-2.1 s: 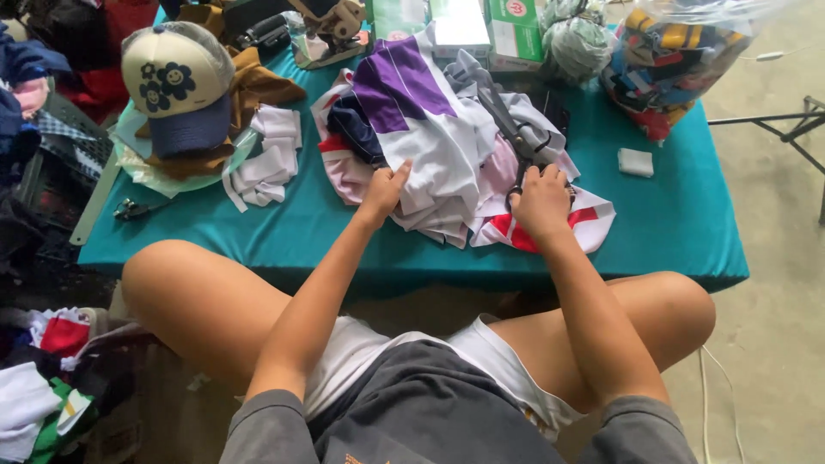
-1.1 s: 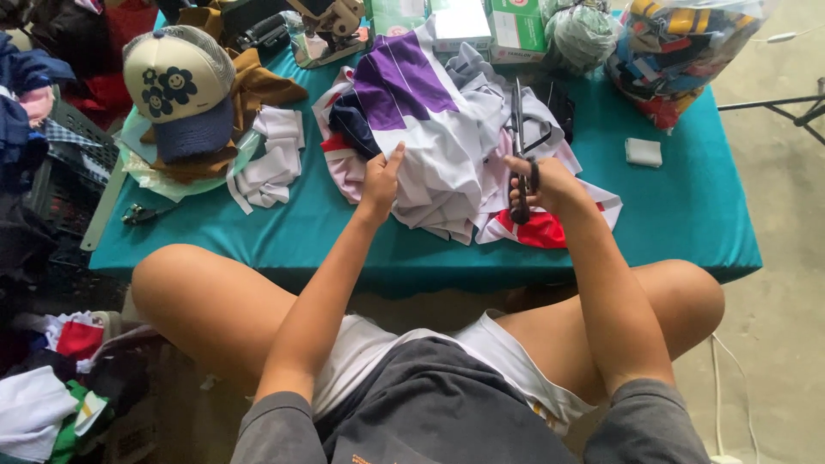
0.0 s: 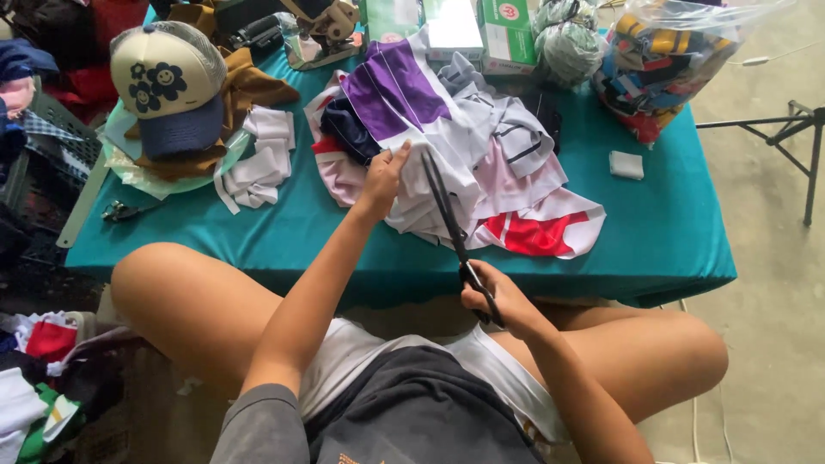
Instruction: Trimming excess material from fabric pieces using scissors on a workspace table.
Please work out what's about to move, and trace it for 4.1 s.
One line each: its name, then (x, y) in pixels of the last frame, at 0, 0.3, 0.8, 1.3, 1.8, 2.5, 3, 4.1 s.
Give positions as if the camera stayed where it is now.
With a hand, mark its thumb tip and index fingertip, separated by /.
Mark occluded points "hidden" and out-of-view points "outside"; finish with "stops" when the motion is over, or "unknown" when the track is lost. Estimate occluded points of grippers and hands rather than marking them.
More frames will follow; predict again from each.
large black scissors: (458, 241) (453, 248) (462, 237) (458, 232) (458, 227) (455, 237) (448, 238) (446, 217)
left hand: (403, 150)/(410, 164) (392, 137)/(404, 150) (386, 135)/(381, 162) (400, 149)/(394, 148) (401, 152)/(397, 154) (392, 128)/(385, 124) (412, 150)/(397, 127) (420, 155)/(418, 163)
right hand: (458, 294)/(457, 266) (447, 289)/(452, 265) (459, 278)/(459, 262) (457, 287)/(454, 256) (458, 284)/(453, 254) (461, 293)/(452, 260) (458, 289)/(444, 260) (446, 265)/(440, 246)

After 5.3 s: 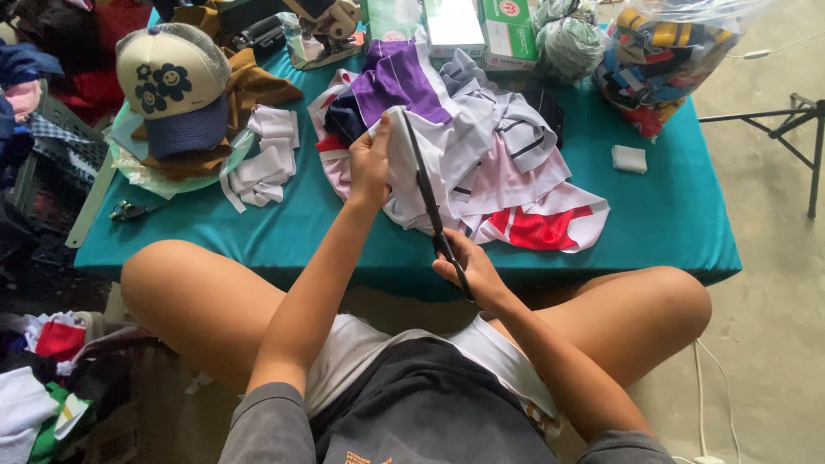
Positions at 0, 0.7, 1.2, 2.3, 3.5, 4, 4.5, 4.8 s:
large black scissors: (433, 211) (440, 207) (443, 205) (443, 206) (446, 199) (447, 200) (437, 213) (465, 216)
purple and white fabric piece: (415, 126) (409, 124) (407, 125) (406, 124) (407, 122) (407, 123) (404, 134) (396, 138)
left hand: (390, 117)/(398, 137) (384, 122)/(397, 137) (386, 122)/(400, 136) (384, 116)/(401, 129) (402, 128)/(416, 143) (397, 118)/(414, 136) (372, 125)/(387, 134) (346, 125)/(360, 132)
right hand: (430, 263)/(430, 234) (436, 263)/(435, 233) (436, 256)/(439, 230) (436, 256)/(440, 238) (439, 251)/(441, 231) (439, 249)/(439, 235) (440, 261)/(442, 244) (473, 256)/(476, 235)

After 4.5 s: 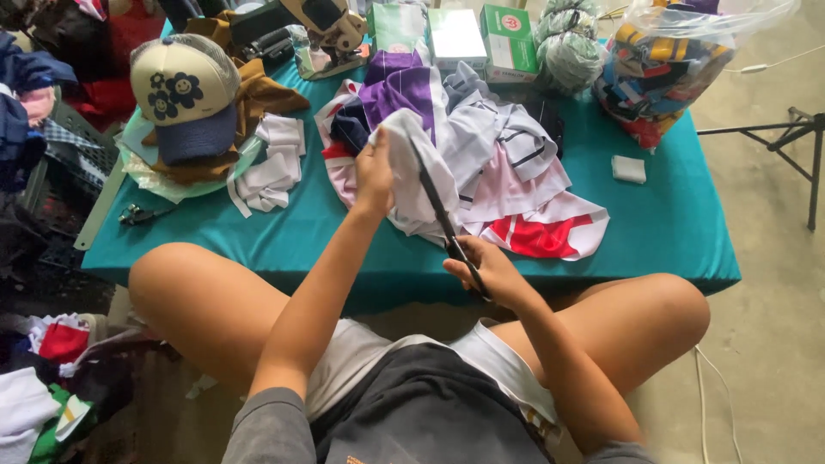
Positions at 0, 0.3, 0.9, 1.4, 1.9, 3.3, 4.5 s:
large black scissors: (441, 217) (468, 220) (489, 189) (482, 193) (462, 237) (444, 211) (446, 207)
left hand: (379, 130)/(393, 139) (353, 130)/(366, 136) (404, 137)/(404, 144) (399, 134)/(404, 138) (383, 122)/(387, 120) (425, 141)/(418, 146) (404, 123)/(410, 149)
right hand: (443, 264)/(445, 248) (476, 259)/(479, 239) (479, 224)/(489, 217) (483, 230)/(478, 229) (493, 296)/(460, 273) (447, 265)/(440, 240) (446, 262)/(442, 235)

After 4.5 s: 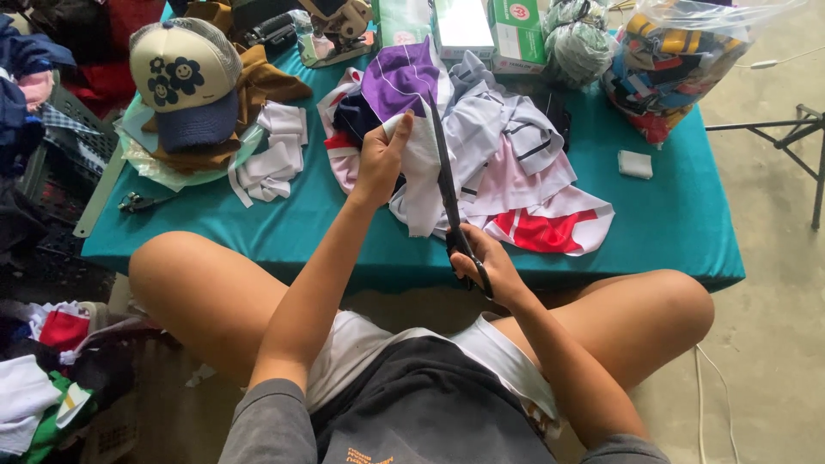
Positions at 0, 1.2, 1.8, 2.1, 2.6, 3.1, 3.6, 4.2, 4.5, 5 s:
left hand: (408, 116)/(414, 142) (403, 117)/(412, 140) (406, 115)/(413, 144) (410, 114)/(414, 146) (410, 119)/(413, 150) (420, 132)/(418, 156) (423, 128)/(427, 146) (420, 134)/(428, 147) (415, 136)/(424, 144) (411, 137)/(420, 145)

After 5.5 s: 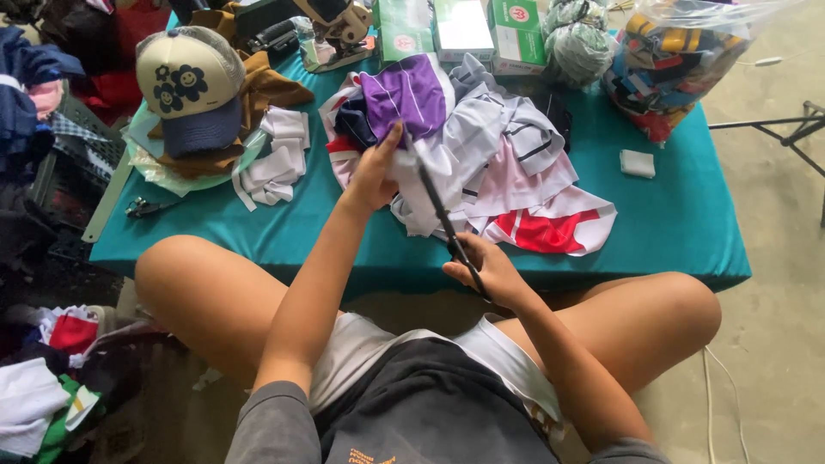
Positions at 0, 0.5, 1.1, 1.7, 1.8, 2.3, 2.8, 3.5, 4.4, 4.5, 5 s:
large black scissors: (446, 226) (448, 210) (449, 212) (451, 205) (451, 208) (449, 209) (449, 211) (457, 215) (460, 214) (458, 209) (448, 196)
left hand: (396, 128)/(408, 142) (372, 117)/(384, 127) (391, 117)/(392, 151) (427, 140)/(422, 173) (417, 131)/(409, 170) (411, 131)/(415, 160) (408, 129)/(407, 166) (410, 141)/(427, 155) (408, 130)/(424, 145) (398, 124)/(415, 142) (381, 117)/(399, 128)
right hand: (441, 267)/(443, 243) (447, 264)/(446, 236) (452, 264)/(446, 238) (454, 263)/(448, 235) (453, 265)/(447, 236) (449, 267)/(446, 249) (450, 268)/(445, 245) (441, 269)/(451, 239) (450, 270)/(453, 248) (448, 265)/(451, 240) (440, 249)/(443, 233)

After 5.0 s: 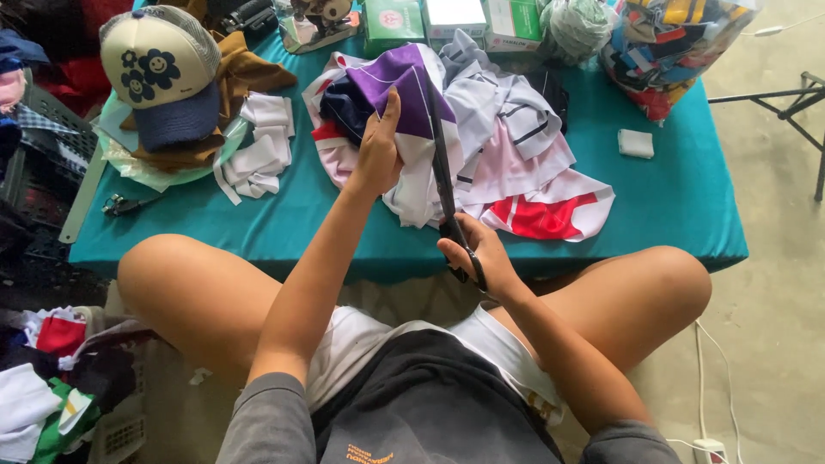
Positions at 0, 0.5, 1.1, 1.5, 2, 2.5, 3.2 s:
large black scissors: (445, 188) (444, 188) (444, 192) (444, 193) (468, 196) (503, 135) (513, 173)
purple and white fabric piece: (411, 125) (411, 125) (410, 125) (411, 123) (383, 132) (410, 127) (441, 134)
left hand: (371, 103)/(391, 115) (376, 100)/(396, 110) (401, 132)/(386, 91) (392, 133)/(387, 91) (313, 98)/(339, 99) (417, 125)/(415, 117) (419, 120)/(412, 138)
right hand: (437, 243)/(439, 225) (435, 242)/(437, 232) (433, 249)/(442, 243) (433, 250)/(446, 249) (465, 236)/(476, 212) (521, 166)/(525, 152) (493, 117)/(489, 98)

